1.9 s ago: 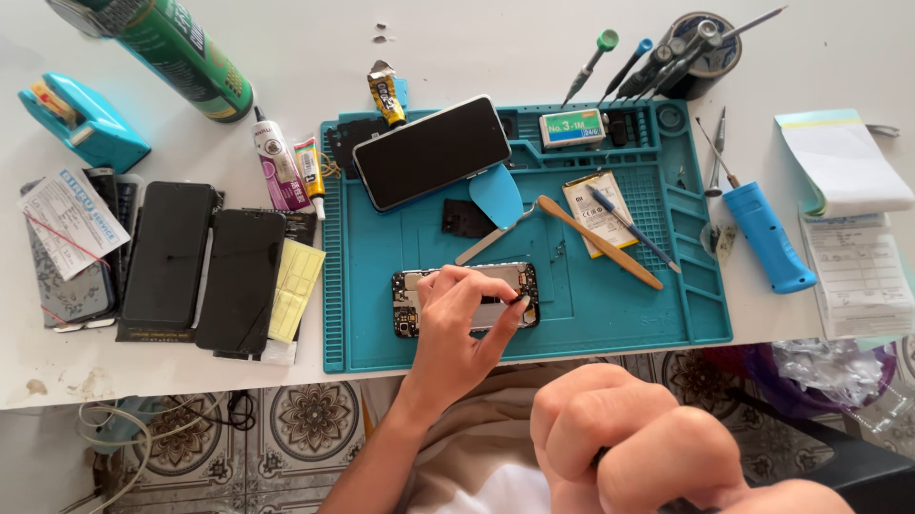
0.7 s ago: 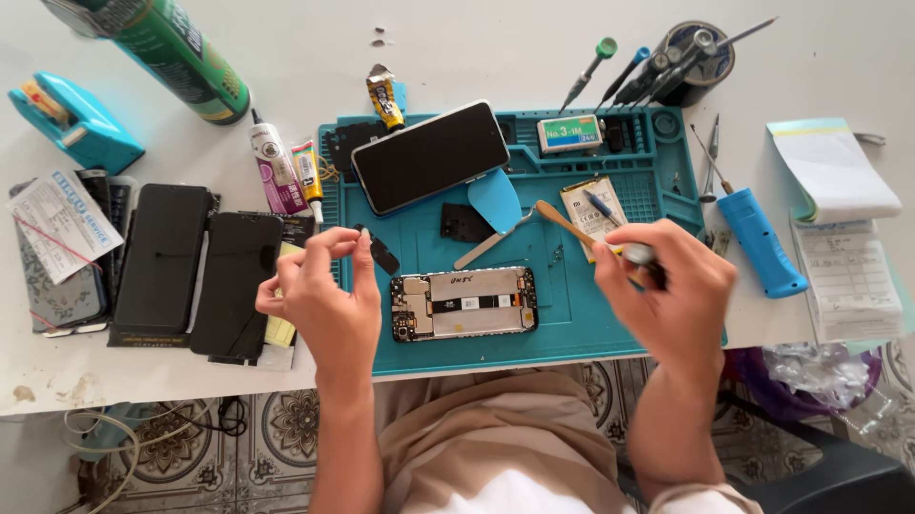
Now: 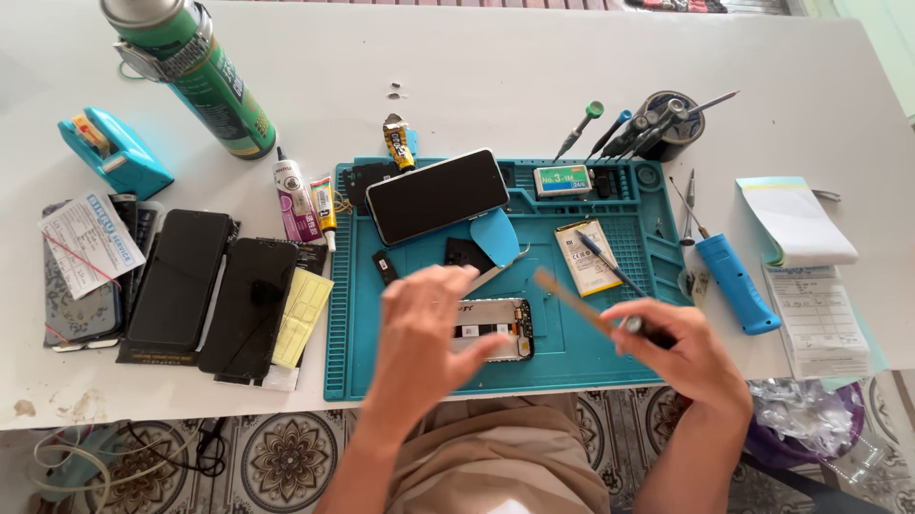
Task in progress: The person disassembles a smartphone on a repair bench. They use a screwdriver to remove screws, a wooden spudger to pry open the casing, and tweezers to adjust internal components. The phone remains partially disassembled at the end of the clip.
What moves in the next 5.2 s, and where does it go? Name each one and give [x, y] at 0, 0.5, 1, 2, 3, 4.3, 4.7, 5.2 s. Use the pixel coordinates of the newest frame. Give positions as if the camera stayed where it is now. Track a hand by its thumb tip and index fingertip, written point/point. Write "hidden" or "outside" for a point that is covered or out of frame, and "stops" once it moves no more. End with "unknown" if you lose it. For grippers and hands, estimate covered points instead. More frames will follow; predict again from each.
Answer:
opened smartphone chassis: [466, 330] [465, 330] [455, 340] [464, 374] [506, 337] [459, 318] stops
wooden toothbrush: [588, 313] [577, 346] [580, 348] [597, 343] [600, 286] [541, 305] [544, 290] [537, 290]
dark precision screwdriver with silver cap: [648, 333] [632, 344] [635, 348] [640, 359] [618, 328] [593, 327] [592, 324] [596, 336]
left hand: [513, 340]/[472, 266] [521, 372]/[482, 283] [516, 381]/[468, 302] [530, 424]/[483, 341] [356, 344]/[455, 286] [382, 330]/[422, 288] [383, 331]/[422, 289] [423, 334]/[440, 293]
right hand: [617, 339]/[607, 316] [607, 366]/[590, 347] [611, 364]/[596, 346] [617, 377]/[603, 327] [584, 327]/[577, 332] [574, 323]/[569, 303] [566, 318]/[569, 291] [558, 324]/[562, 294]

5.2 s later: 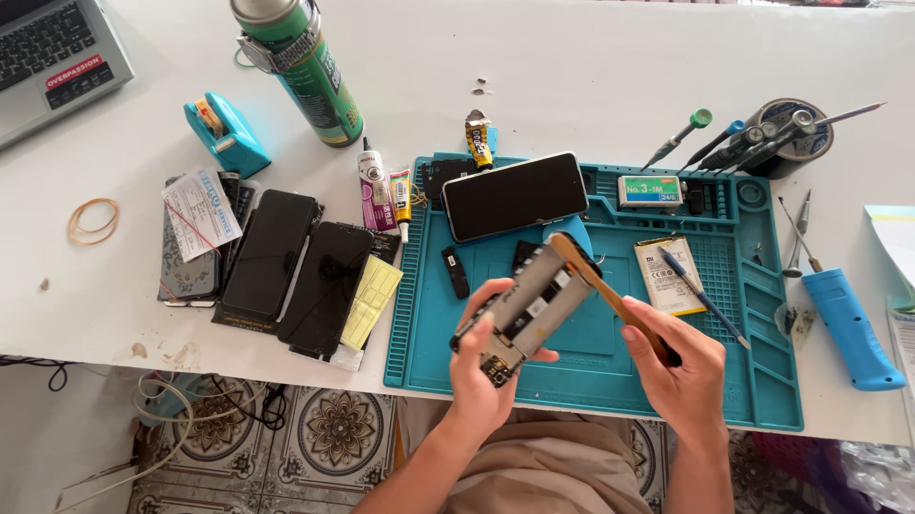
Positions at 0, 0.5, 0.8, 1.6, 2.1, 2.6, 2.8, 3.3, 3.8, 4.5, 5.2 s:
opened smartphone chassis: [525, 310] [517, 310] [501, 307] [527, 318] [527, 320] [521, 315] [537, 322] stops
wooden toothbrush: [606, 293] [603, 296] [590, 302] [610, 303] [605, 304] [601, 303] [608, 301] [594, 315] [616, 303] [615, 310] [619, 303]
dark precision screwdriver with silver cap: [666, 348] [659, 353] [653, 360] [664, 360] [663, 362] [662, 362] [665, 360] [659, 369] [673, 364] [676, 367] [681, 362]
left hand: [486, 318]/[507, 280] [484, 321]/[501, 294] [458, 327]/[474, 296] [500, 344]/[513, 304] [505, 342]/[519, 307] [496, 338]/[508, 302] [519, 343]/[531, 307] [510, 342]/[525, 307] [506, 342]/[522, 307] [513, 336]/[524, 308] [505, 335]/[519, 307]
right hand: [624, 330]/[634, 299] [618, 329]/[625, 298] [612, 336]/[616, 305] [621, 335]/[628, 303] [619, 336]/[626, 305] [618, 337]/[623, 307] [621, 336]/[629, 304] [615, 349]/[617, 318] [628, 335]/[638, 305] [630, 338]/[637, 312] [636, 333]/[645, 309]

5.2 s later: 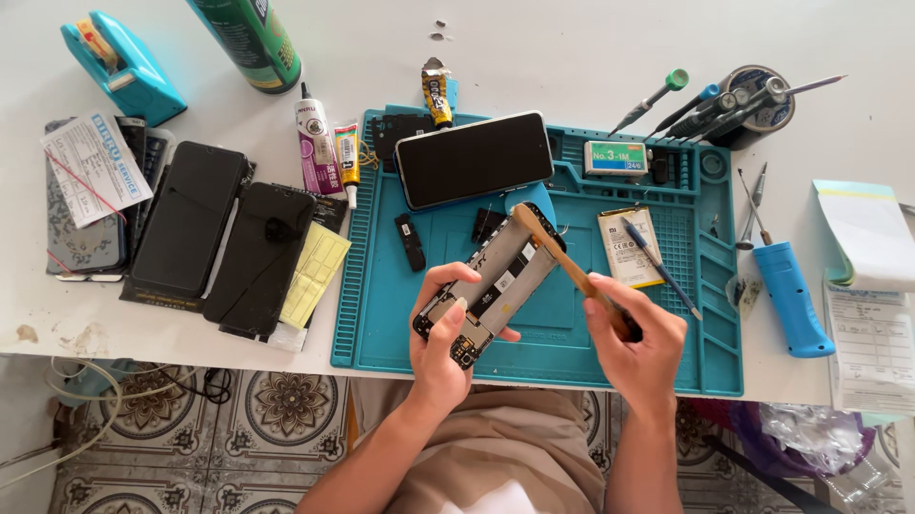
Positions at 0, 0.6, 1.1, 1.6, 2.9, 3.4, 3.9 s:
wooden toothbrush: [573, 270] [568, 273] [564, 277] [568, 271] [521, 340] [524, 345] [525, 332]
dark precision screwdriver with silver cap: [629, 327] [626, 329] [620, 334] [625, 332] [597, 371] [598, 371] [594, 363]
left hand: [458, 305]/[473, 275] [452, 307]/[468, 276] [447, 309]/[465, 277] [455, 308]/[470, 278] [402, 306]/[471, 251] [399, 306]/[479, 264] [396, 306]/[457, 263]
right hand: [589, 299]/[598, 276] [588, 300]/[597, 281] [580, 303]/[593, 284] [586, 303]/[599, 284] [553, 361]/[552, 339] [552, 360]/[552, 337] [552, 351]/[554, 328]

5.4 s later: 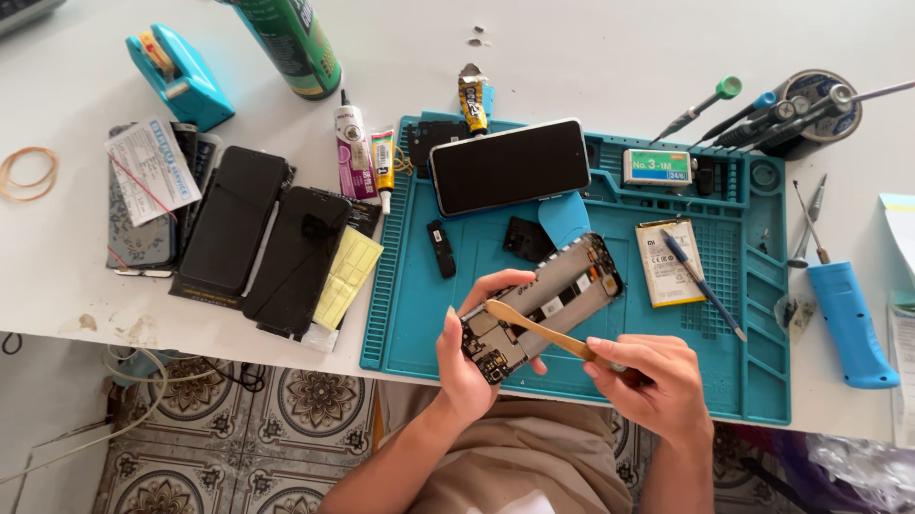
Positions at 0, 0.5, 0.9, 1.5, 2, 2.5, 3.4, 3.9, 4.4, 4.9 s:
opened smartphone chassis: [540, 307] [527, 298] [504, 281] [501, 274] [502, 275] [499, 274] [491, 273] [489, 270] [493, 271] [497, 274]
wooden toothbrush: [563, 341] [558, 345] [552, 359] [556, 346] [556, 346] [555, 360] [564, 361] [562, 354] [557, 365] [558, 358]
left hand: [442, 309]/[522, 276] [428, 305]/[497, 269] [414, 306]/[472, 261] [421, 297]/[465, 251] [421, 299]/[468, 251] [414, 294]/[465, 250] [445, 303]/[456, 249] [448, 301]/[457, 249] [451, 298]/[463, 248] [445, 295]/[465, 252]
right hand: [586, 364]/[591, 340] [582, 366]/[586, 341] [578, 375]/[580, 353] [588, 364]/[589, 347] [588, 364]/[590, 347] [587, 375]/[587, 358] [599, 375]/[605, 358] [590, 372]/[598, 352] [592, 382]/[596, 361] [587, 375]/[593, 354]

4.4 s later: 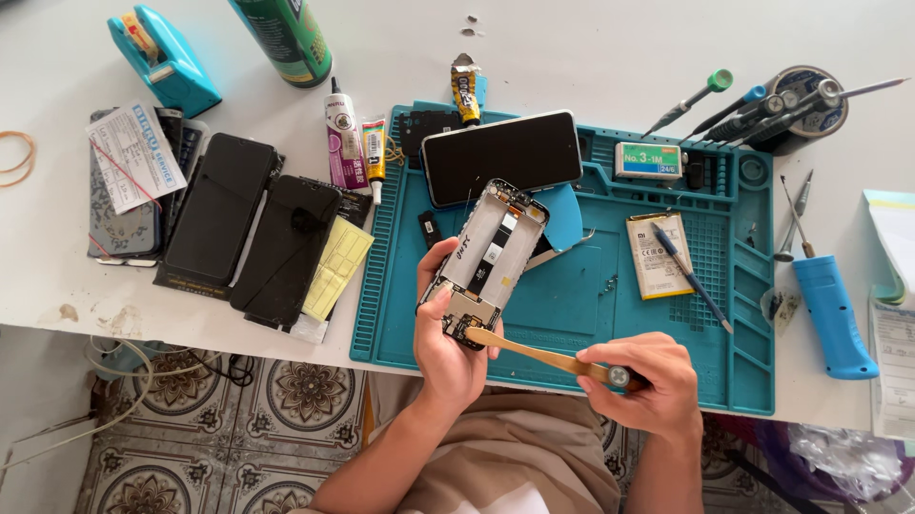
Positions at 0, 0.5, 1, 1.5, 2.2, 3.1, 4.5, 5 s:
opened smartphone chassis: [485, 263] [489, 265] [491, 270] [523, 295] [517, 287] [518, 285] [498, 272] [505, 272]
wooden toothbrush: [548, 357] [549, 350] [554, 344] [548, 336] [552, 331] [543, 355] [641, 293] [734, 244]
dark precision screwdriver with silver cap: [626, 378] [623, 370] [631, 372] [615, 365] [622, 364] [616, 369] [732, 355] [775, 316]
left hand: [442, 290]/[455, 240] [436, 286]/[456, 243] [417, 289]/[451, 252] [420, 292]/[500, 267] [452, 316]/[493, 265] [433, 298]/[495, 257] [445, 279]/[473, 238] [449, 272]/[480, 239]
right hand: [582, 373]/[586, 352] [577, 366]/[583, 345] [586, 365]/[594, 343] [574, 361]/[582, 337] [580, 355]/[587, 334] [577, 367]/[581, 354] [719, 311]/[722, 326] [756, 284]/[762, 297]

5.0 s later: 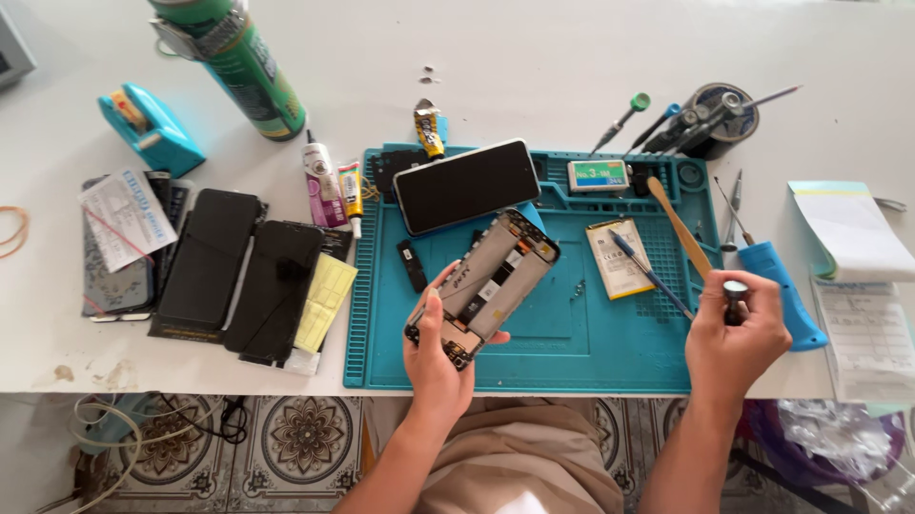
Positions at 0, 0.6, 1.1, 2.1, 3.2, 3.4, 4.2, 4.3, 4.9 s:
opened smartphone chassis: [483, 288] [528, 308] [523, 308] [551, 343] [537, 335] [535, 336] [521, 317] [520, 316] [521, 301]
dark precision screwdriver with silver cap: [735, 301] [653, 322] [629, 338] [670, 346] [649, 350] [648, 349] [671, 366] [637, 377] [545, 356]
left hand: [431, 294]/[457, 261] [486, 305]/[502, 287] [483, 305]/[496, 281] [518, 325]/[526, 310] [504, 315]/[510, 309] [502, 316]/[508, 310] [481, 304]/[490, 298] [482, 301]/[491, 295] [482, 300]/[484, 292]
right hand: [713, 274]/[721, 286] [599, 315]/[618, 271] [582, 309]/[591, 298] [638, 297]/[648, 298] [615, 303]/[625, 301] [613, 302]/[623, 300] [775, 420]/[657, 351] [670, 407]/[606, 349] [520, 333]/[532, 317]

